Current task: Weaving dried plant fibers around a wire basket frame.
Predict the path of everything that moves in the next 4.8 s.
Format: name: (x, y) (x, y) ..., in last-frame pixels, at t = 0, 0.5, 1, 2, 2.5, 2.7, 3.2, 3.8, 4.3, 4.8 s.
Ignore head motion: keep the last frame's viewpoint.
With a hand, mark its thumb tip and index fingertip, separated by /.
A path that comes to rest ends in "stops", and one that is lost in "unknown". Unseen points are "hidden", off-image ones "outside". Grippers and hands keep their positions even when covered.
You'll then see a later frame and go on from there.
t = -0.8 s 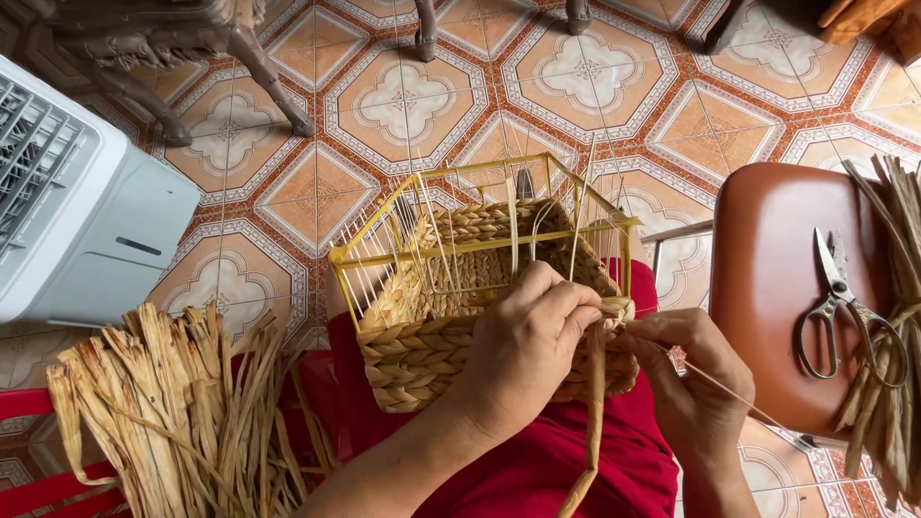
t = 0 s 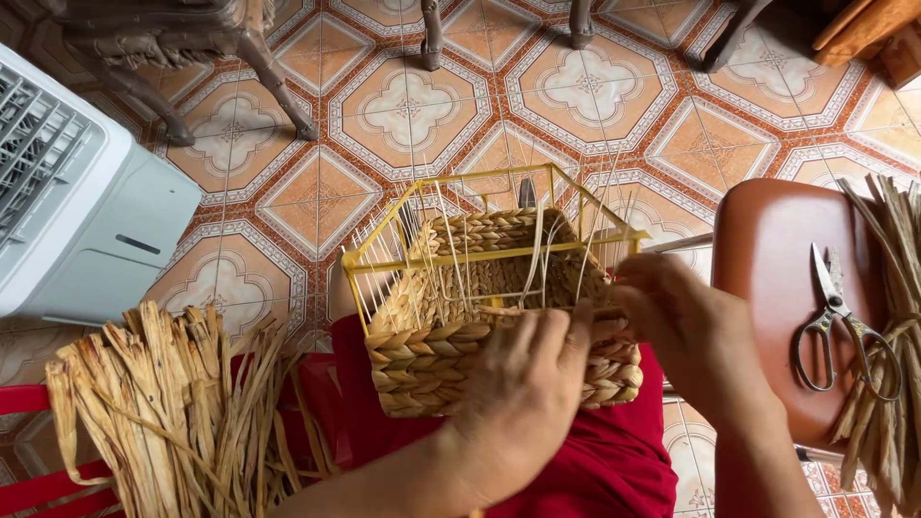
long dried fiber strand: (510, 438) (462, 450) (449, 505) (460, 445) (465, 417) (495, 438) (537, 429) (321, 510) (328, 465) (296, 456)
short dried fiber strand: hidden (477, 344) (522, 337) (398, 387) (559, 296) (562, 304) (600, 298) (518, 387) (498, 415) (523, 373)
left hand: (566, 358)/(572, 304) (526, 297)/(562, 290) (594, 354)/(598, 333) (536, 323)/(531, 320) (492, 325)/(524, 322) (513, 330)/(538, 311) (564, 353)/(554, 343) (528, 428)/(510, 402) (511, 348)/(500, 314) (496, 363)/(519, 326)
right hand: (631, 292)/(631, 277) (592, 316)/(592, 298) (600, 310)/(591, 296) (574, 342)/(564, 301) (574, 323)/(571, 299) (581, 326)/(576, 301) (597, 318)/(586, 306) (558, 330)/(544, 299) (562, 314)/(567, 305) (569, 342)/(560, 313)

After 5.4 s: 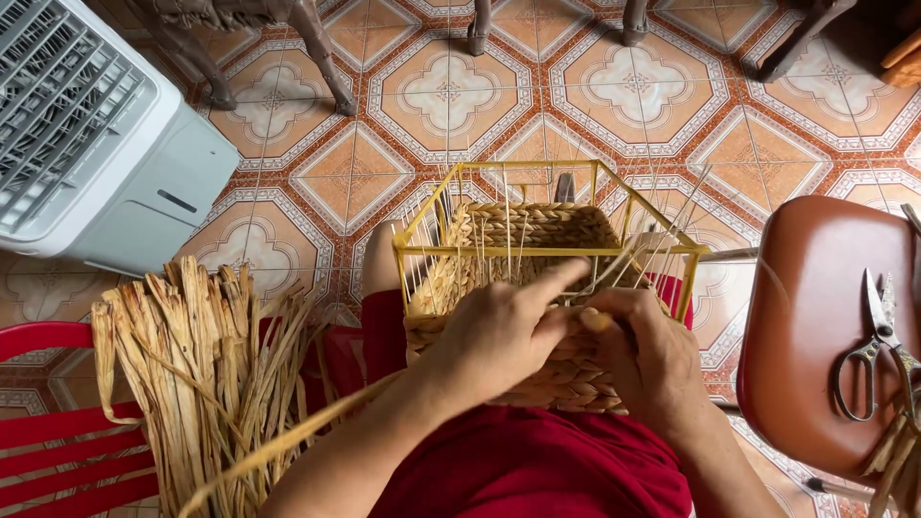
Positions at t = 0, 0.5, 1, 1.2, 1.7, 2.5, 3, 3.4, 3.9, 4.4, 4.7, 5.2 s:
long dried fiber strand: (299, 433) hidden hidden hidden (504, 285) (520, 372) (518, 414) (529, 426) (650, 343) (665, 343) (614, 302) (469, 330)
short dried fiber strand: (593, 319) (468, 295) hidden hidden hidden (472, 394) (498, 418) (510, 392) (516, 371) stops
left hand: (570, 313)/(576, 278) (541, 333)/(551, 312) (537, 338)/(542, 315) (513, 335)/(515, 320) (544, 393)/(539, 371) (531, 404)/(535, 346) (532, 326)/(533, 302) (544, 320)/(540, 298) (545, 313)/(537, 311) (527, 318)/(502, 320) (463, 302)/(452, 312) (431, 334)/(433, 315)
right hand: (601, 322)/(602, 307) (570, 326)/(569, 303) (592, 310)/(607, 297) (571, 333)/(574, 304) (567, 314)/(578, 301) (587, 350)/(570, 306) (590, 344)/(587, 307) (557, 321)/(557, 301) (569, 320)/(577, 306) (597, 313)/(612, 293) (729, 321)/(732, 297) (719, 314)/(715, 304)

